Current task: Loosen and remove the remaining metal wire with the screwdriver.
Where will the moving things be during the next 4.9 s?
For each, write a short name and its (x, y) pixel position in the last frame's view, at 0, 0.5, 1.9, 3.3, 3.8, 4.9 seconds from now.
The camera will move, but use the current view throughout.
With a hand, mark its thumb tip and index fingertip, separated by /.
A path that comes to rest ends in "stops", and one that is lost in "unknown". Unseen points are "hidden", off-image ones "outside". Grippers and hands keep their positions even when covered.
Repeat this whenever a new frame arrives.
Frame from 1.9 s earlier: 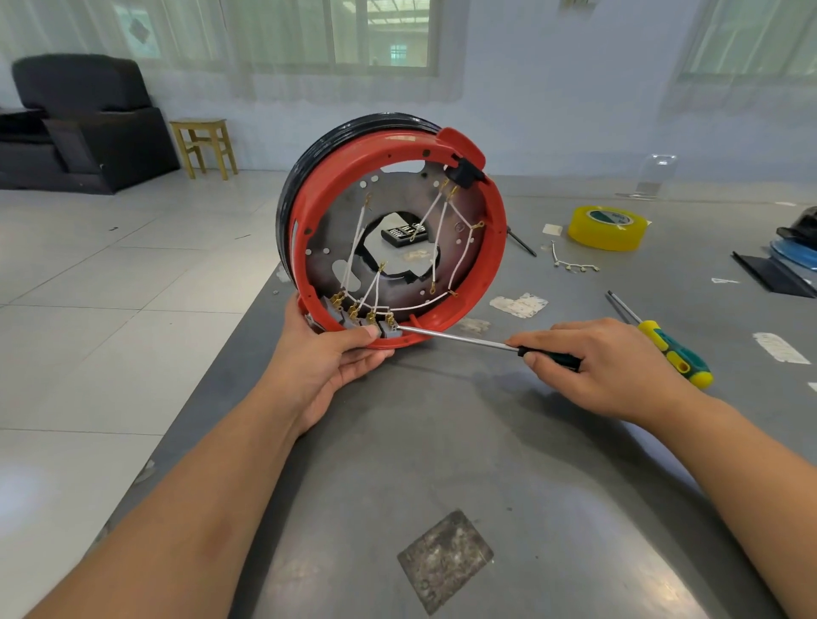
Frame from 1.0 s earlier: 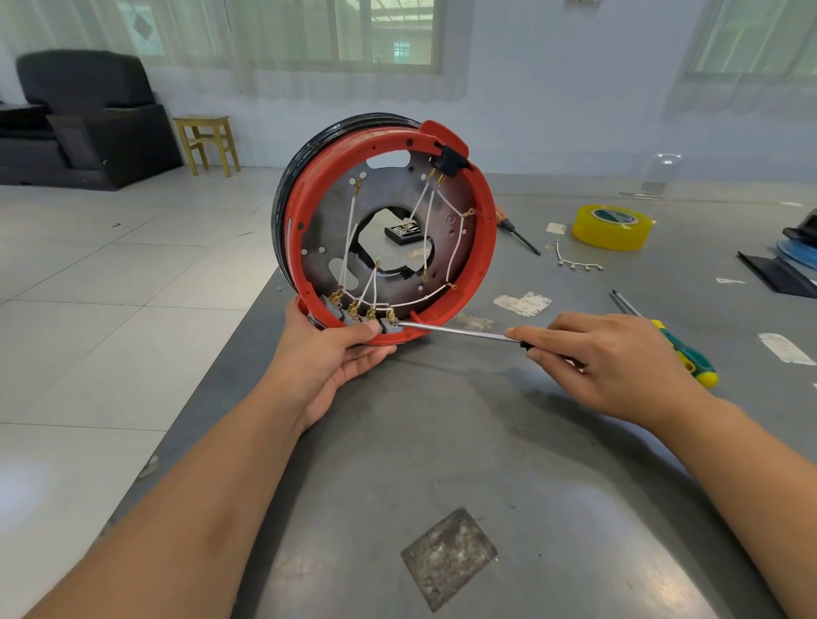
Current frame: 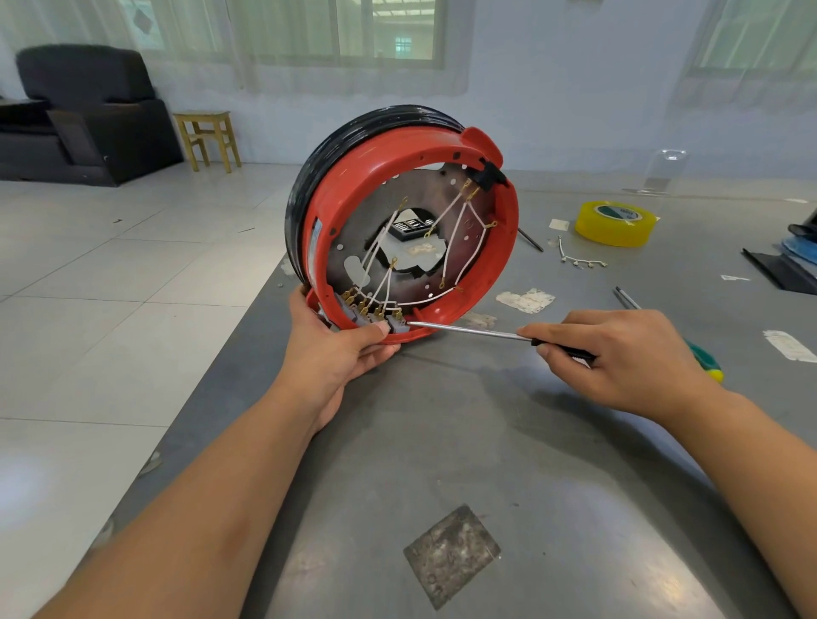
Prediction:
red and black round cooker base: (402, 226) (403, 230) (337, 220) (366, 228) (360, 229) (371, 230)
teal-handled screwdriver: (536, 341) (528, 344) (495, 356) (488, 289) (488, 274) (480, 282)
short white wire with brass terminals: (388, 285) (390, 286) (350, 277) (367, 283) (364, 284) (371, 286)
short white wire with brass terminals: (379, 286) (381, 289) (341, 277) (359, 284) (356, 285) (363, 289)
left hand: (388, 329)/(339, 282) (387, 328)/(334, 282) (365, 316)/(322, 293) (368, 325)/(348, 303) (367, 338)/(328, 288) (371, 341)/(328, 285)
right hand: (546, 339)/(518, 327) (535, 345)/(505, 329) (496, 362)/(475, 338) (526, 260)/(538, 238) (532, 250)/(557, 222) (518, 259)/(551, 230)

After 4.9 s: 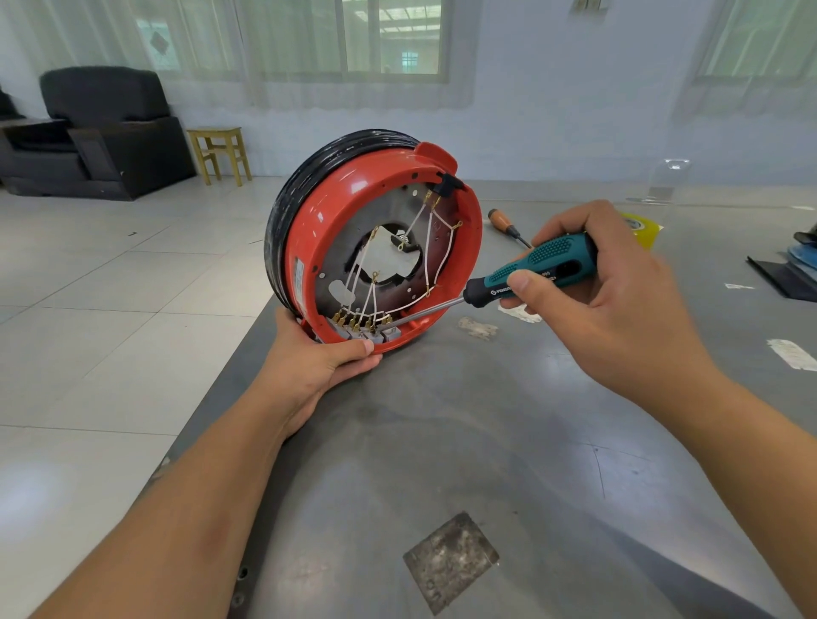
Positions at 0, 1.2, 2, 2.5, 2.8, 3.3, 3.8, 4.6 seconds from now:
red and black round cooker base: (374, 243) (348, 236) (374, 239) (364, 240) (343, 236) (347, 238) (333, 235) (362, 240)
teal-handled screwdriver: (476, 294) (473, 304) (478, 303) (467, 312) (456, 317) (474, 303) (534, 332) (496, 364)
short white wire with brass terminals: (374, 297) (358, 291) (374, 296) (371, 295) (363, 290) (366, 289) (357, 287) (377, 290)
short white wire with brass terminals: (366, 300) (351, 291) (364, 298) (360, 297) (347, 291) (350, 291) (341, 287) (361, 291)
left hand: (374, 350)/(333, 296) (364, 341)/(329, 302) (371, 348)/(335, 297) (370, 345)/(333, 303) (362, 340)/(337, 308) (364, 339)/(330, 304) (357, 332)/(323, 303) (370, 338)/(333, 300)
right hand: (512, 272)/(543, 244) (517, 293)/(545, 265) (522, 283)/(549, 261) (505, 303)/(534, 271) (493, 326)/(522, 285) (522, 289)/(549, 261) (579, 315)/(594, 299) (480, 348)/(484, 338)

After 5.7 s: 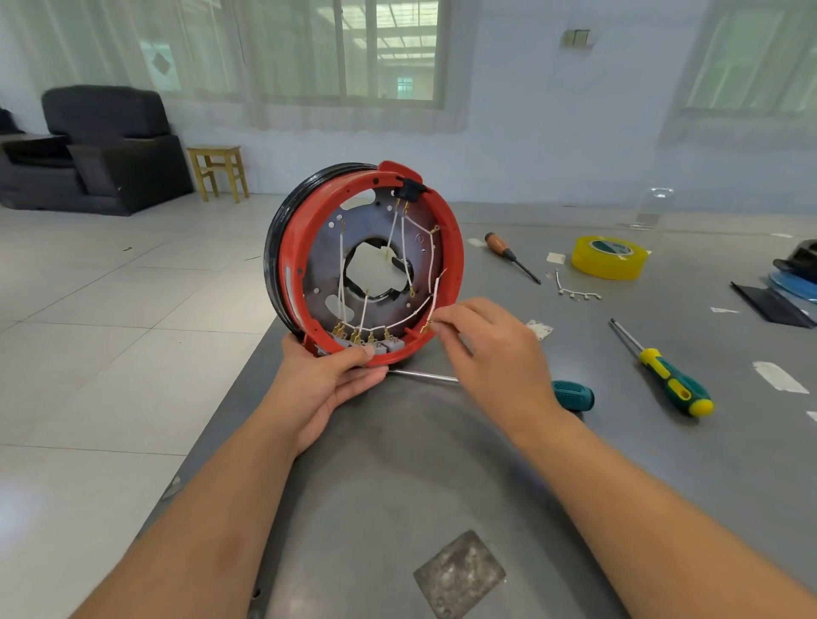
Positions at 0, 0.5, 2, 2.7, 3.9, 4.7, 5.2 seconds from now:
red and black round cooker base: (364, 263) (380, 257) (378, 255) (376, 246) (385, 260) (368, 264) (363, 263)
teal-handled screwdriver: (559, 394) (559, 394) (559, 394) (559, 394) (559, 394) (510, 386) (511, 369)
short white wire with brass terminals: (435, 297) (541, 308) (560, 277) stops
short white wire with brass terminals: (363, 314) (380, 304) (381, 300) (377, 294) (398, 312) (386, 316) (381, 313)
left hand: (374, 352)/(338, 322) (391, 336)/(347, 315) (385, 332)/(346, 308) (384, 327)/(351, 311) (394, 351)/(393, 343) (383, 364)/(392, 354) (379, 362)/(377, 342)
right hand: (440, 321)/(438, 317) (548, 317)/(543, 318) (534, 293)/(557, 281) (463, 281)/(466, 277) (449, 315)/(441, 317) (510, 393)/(502, 359) (531, 368)/(535, 325)

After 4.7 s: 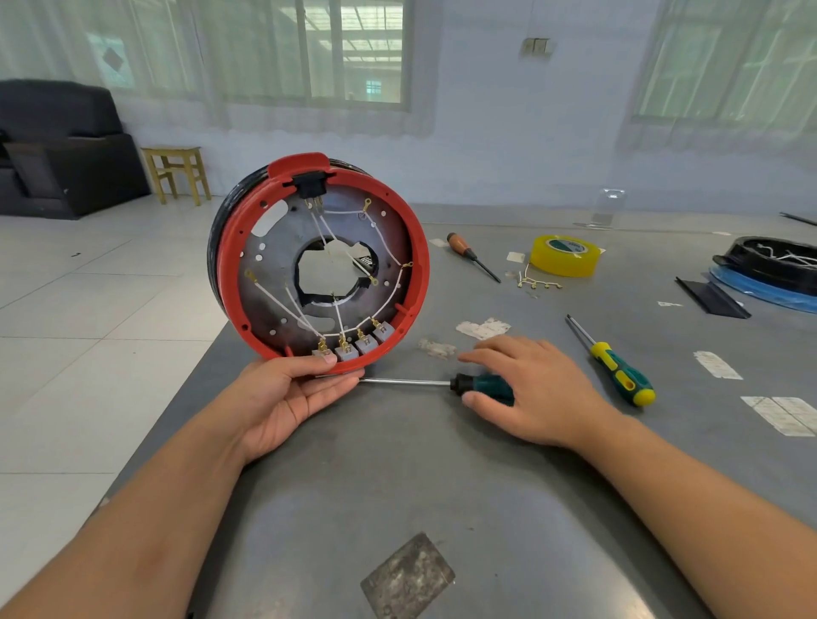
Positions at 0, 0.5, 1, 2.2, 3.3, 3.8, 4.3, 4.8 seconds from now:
red and black round cooker base: (319, 264) (314, 264) (312, 264) (350, 268) (314, 264) (347, 266) (329, 264) (309, 262)
teal-handled screwdriver: (462, 384) (460, 366) (471, 329) (469, 302) (455, 311) (461, 310) (444, 318) (431, 324)
short white wire with brass terminals: (340, 318) (335, 314) (334, 314) (356, 321) (335, 314) (356, 319) (348, 315) (334, 311)
left hand: (337, 367)/(347, 357) (332, 365)/(332, 345) (334, 357)/(343, 348) (351, 368)/(304, 328) (341, 356)/(305, 332) (353, 369)/(302, 328) (349, 359)/(296, 332) (339, 351)/(311, 345)
right hand: (465, 392)/(459, 358) (484, 366)/(488, 322) (511, 291)/(522, 279) (496, 279)/(526, 248) (492, 297)/(522, 265) (495, 287)/(524, 254) (480, 306)/(512, 264) (467, 320)/(502, 277)

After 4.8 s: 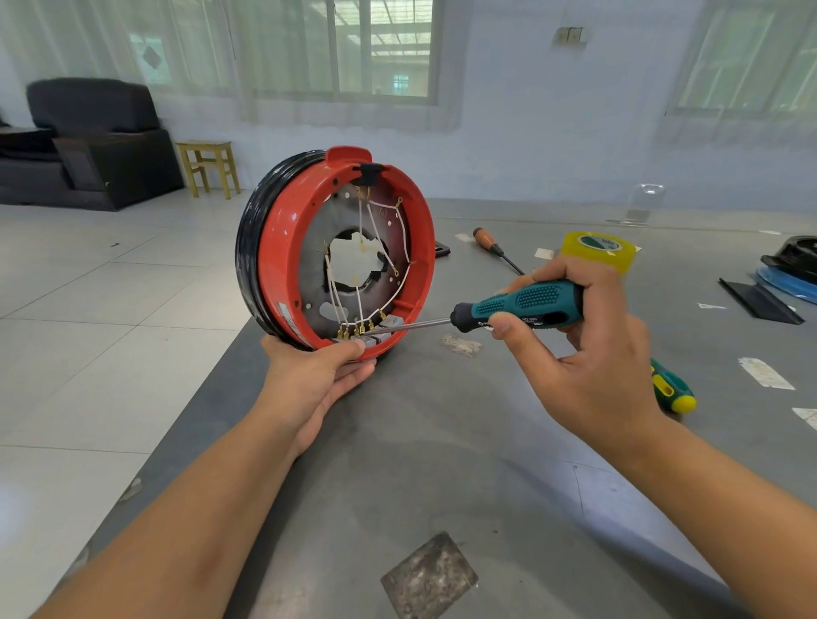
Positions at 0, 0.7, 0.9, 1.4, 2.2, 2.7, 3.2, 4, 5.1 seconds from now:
red and black round cooker base: (336, 254) (338, 254) (333, 253) (340, 255) (348, 254) (346, 252) (342, 253) (336, 248) (355, 239)
teal-handled screwdriver: (463, 318) (520, 309) (524, 339) (489, 379) (532, 390) stops
short white wire with brass terminals: (359, 304) (360, 305) (356, 303) (361, 305) (365, 307) (362, 305) (394, 310) (531, 284) (535, 290)
left hand: (363, 344)/(335, 337) (361, 347)/(318, 322) (361, 345)/(318, 318) (362, 348)/(318, 323) (367, 349)/(322, 328) (369, 354)/(340, 325) (366, 344)/(328, 326) (362, 333)/(324, 313) (369, 326)/(353, 319)
right hand: (498, 315)/(537, 272) (568, 286)/(592, 270) (566, 320)/(584, 302) (525, 383)/(523, 359) (391, 340)/(395, 336) (365, 319)/(366, 329) (403, 329)/(405, 334) (540, 294)/(552, 295) (414, 296)/(417, 311)

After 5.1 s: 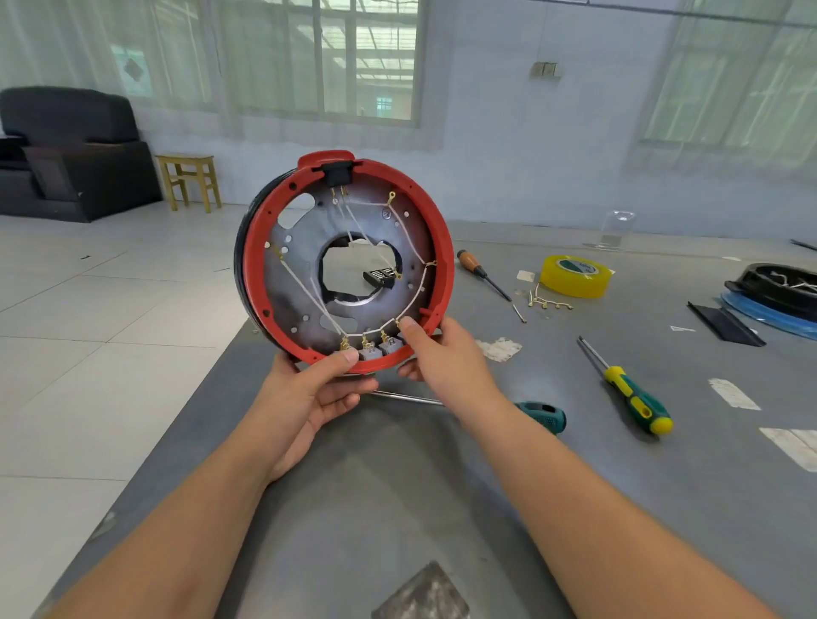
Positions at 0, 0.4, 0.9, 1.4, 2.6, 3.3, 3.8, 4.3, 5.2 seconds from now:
red and black round cooker base: (345, 262) (359, 267) (351, 272) (339, 272) (345, 279) (340, 277) (350, 280) (362, 282) (371, 283)
teal-handled screwdriver: (522, 412) (522, 412) (522, 412) (522, 412) (462, 356) (509, 336) (498, 331) stops
left hand: (358, 350)/(341, 341) (350, 348)/(356, 347) (355, 359)/(343, 343) (346, 367)/(338, 350) (349, 366)/(328, 344) (351, 365)/(320, 343) (364, 378)/(331, 341) (370, 392)/(339, 343) (376, 391)/(326, 338)
right hand: (403, 319)/(405, 333) (417, 324)/(418, 329) (414, 320)/(417, 331) (444, 340)/(455, 321) (488, 337)/(509, 327) (545, 309)/(562, 308) (533, 298)/(554, 291) (531, 293)/(555, 287) (519, 287)/(554, 284)

